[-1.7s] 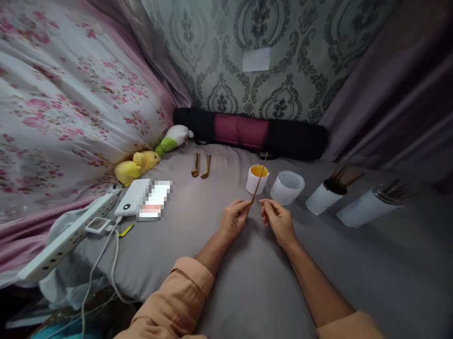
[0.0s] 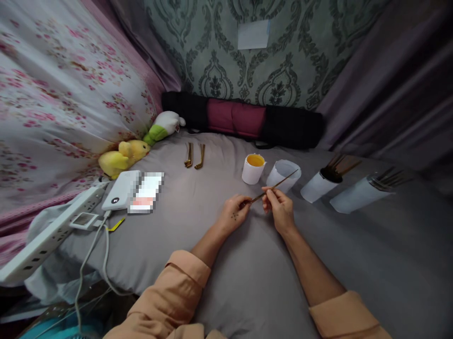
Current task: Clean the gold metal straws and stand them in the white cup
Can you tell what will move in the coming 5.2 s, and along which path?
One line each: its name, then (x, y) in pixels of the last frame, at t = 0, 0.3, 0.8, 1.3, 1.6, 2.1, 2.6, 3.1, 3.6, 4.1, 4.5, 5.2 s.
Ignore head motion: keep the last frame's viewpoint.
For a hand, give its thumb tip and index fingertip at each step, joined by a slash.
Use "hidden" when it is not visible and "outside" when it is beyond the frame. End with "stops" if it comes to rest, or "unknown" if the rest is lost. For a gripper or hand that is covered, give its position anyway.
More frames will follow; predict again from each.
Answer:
gold metal straw: (273, 187) (273, 188) (271, 190) (276, 186) (276, 185) (277, 187) (279, 187) (278, 186) (292, 176) (306, 160) (316, 150) (298, 163)
left hand: (250, 204)/(255, 202) (253, 206)/(256, 201) (255, 204)/(258, 201) (257, 207)/(259, 203) (260, 210)/(263, 204) (262, 210)/(264, 204) (262, 211)/(264, 205) (262, 209)/(263, 205) (251, 198)/(255, 197) (248, 197)/(253, 195) stops
right hand: (269, 191)/(263, 189) (270, 192)/(264, 190) (271, 192)/(265, 190) (273, 189)/(267, 189) (276, 186)/(269, 185) (294, 166)/(284, 170) (303, 158)/(294, 163) (301, 158)/(295, 163) (321, 147)/(315, 153) (343, 127)/(334, 136) (355, 115)/(343, 127) (315, 137)/(309, 142)

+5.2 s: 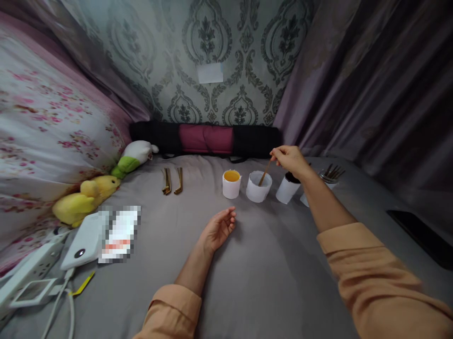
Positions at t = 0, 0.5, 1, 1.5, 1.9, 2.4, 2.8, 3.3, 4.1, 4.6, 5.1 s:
right hand: (272, 150)/(270, 155) (267, 156)/(265, 160) (263, 158)/(262, 163) (263, 154)/(261, 161) (265, 152)/(261, 161) (263, 154)/(261, 163) (263, 156)/(260, 165) (263, 156)/(260, 165) (271, 153)/(267, 160) (273, 160)/(269, 166) (277, 169)/(274, 175)

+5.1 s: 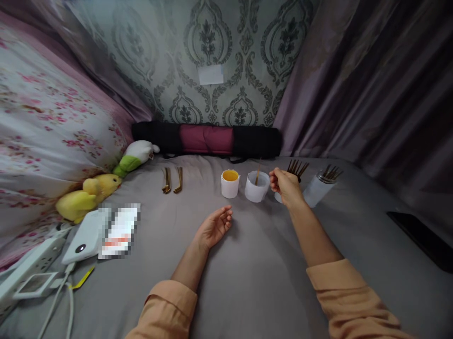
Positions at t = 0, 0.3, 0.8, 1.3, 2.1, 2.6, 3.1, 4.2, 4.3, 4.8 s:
left hand: (226, 210)/(230, 207) (225, 210)/(229, 208) (225, 210)/(228, 208) (225, 209)/(227, 208) (209, 198)/(208, 198) (189, 190)/(188, 190) (177, 188)/(177, 186) (181, 190)/(179, 189) stops
right hand: (275, 169)/(271, 174) (273, 174)/(270, 180) (252, 195)/(250, 202) (249, 202)/(246, 209) stops

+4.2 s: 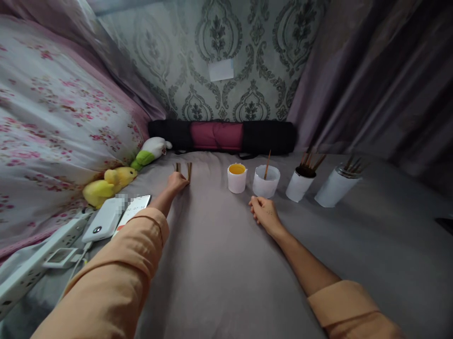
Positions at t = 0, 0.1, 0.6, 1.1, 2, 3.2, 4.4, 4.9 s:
gold metal straw: hidden hidden hidden hidden hidden (188, 173) (204, 178) (214, 182)
left hand: (188, 183)/(186, 182) (188, 183)/(187, 182) (189, 182)/(187, 182) (188, 182)/(187, 181) (188, 181)/(187, 180) (193, 176)/(192, 175) (210, 187)/(211, 185) (224, 194)/(224, 190)

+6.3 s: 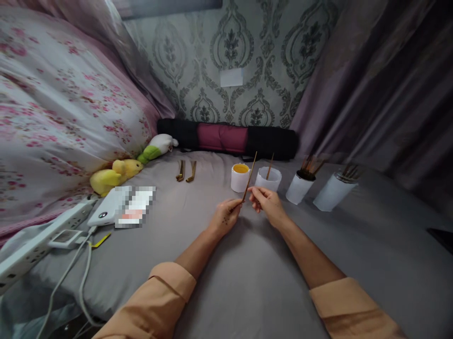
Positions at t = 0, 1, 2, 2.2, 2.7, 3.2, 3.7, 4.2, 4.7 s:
gold metal straw: (249, 181) (254, 186) (255, 186) (254, 187) (253, 190) (253, 189) (254, 191) (256, 195) (258, 195)
left hand: (242, 206)/(249, 203) (246, 212)/(252, 212) (248, 210)/(251, 211) (247, 210)/(250, 210) (243, 212)/(246, 207) (243, 214)/(246, 207) (244, 217)/(247, 210) stops
right hand: (253, 189)/(247, 191) (252, 189)/(252, 193) (252, 190)/(252, 194) (252, 189)/(251, 194) (251, 190)/(250, 194) (250, 190)/(250, 196) (253, 187)/(253, 191) (269, 169)/(266, 174) (275, 166)/(273, 172)

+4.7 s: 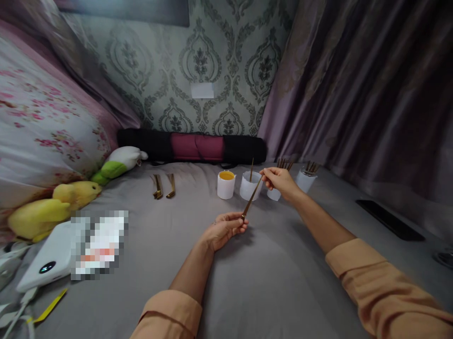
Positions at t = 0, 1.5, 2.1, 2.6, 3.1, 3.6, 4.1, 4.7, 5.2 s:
gold metal straw: (253, 197) (269, 163) (263, 167) (259, 170) (255, 172) (254, 172) (257, 172) (256, 172) (254, 174)
left hand: (245, 222)/(245, 216) (232, 209)/(235, 208) stops
right hand: (263, 169)/(261, 174) (286, 139)/(282, 145) (270, 145)/(268, 149) (262, 153)/(260, 157) (257, 158)/(255, 162) (257, 158)/(255, 162) (258, 157)/(256, 161) (255, 159)/(254, 163) (254, 160)/(252, 164)

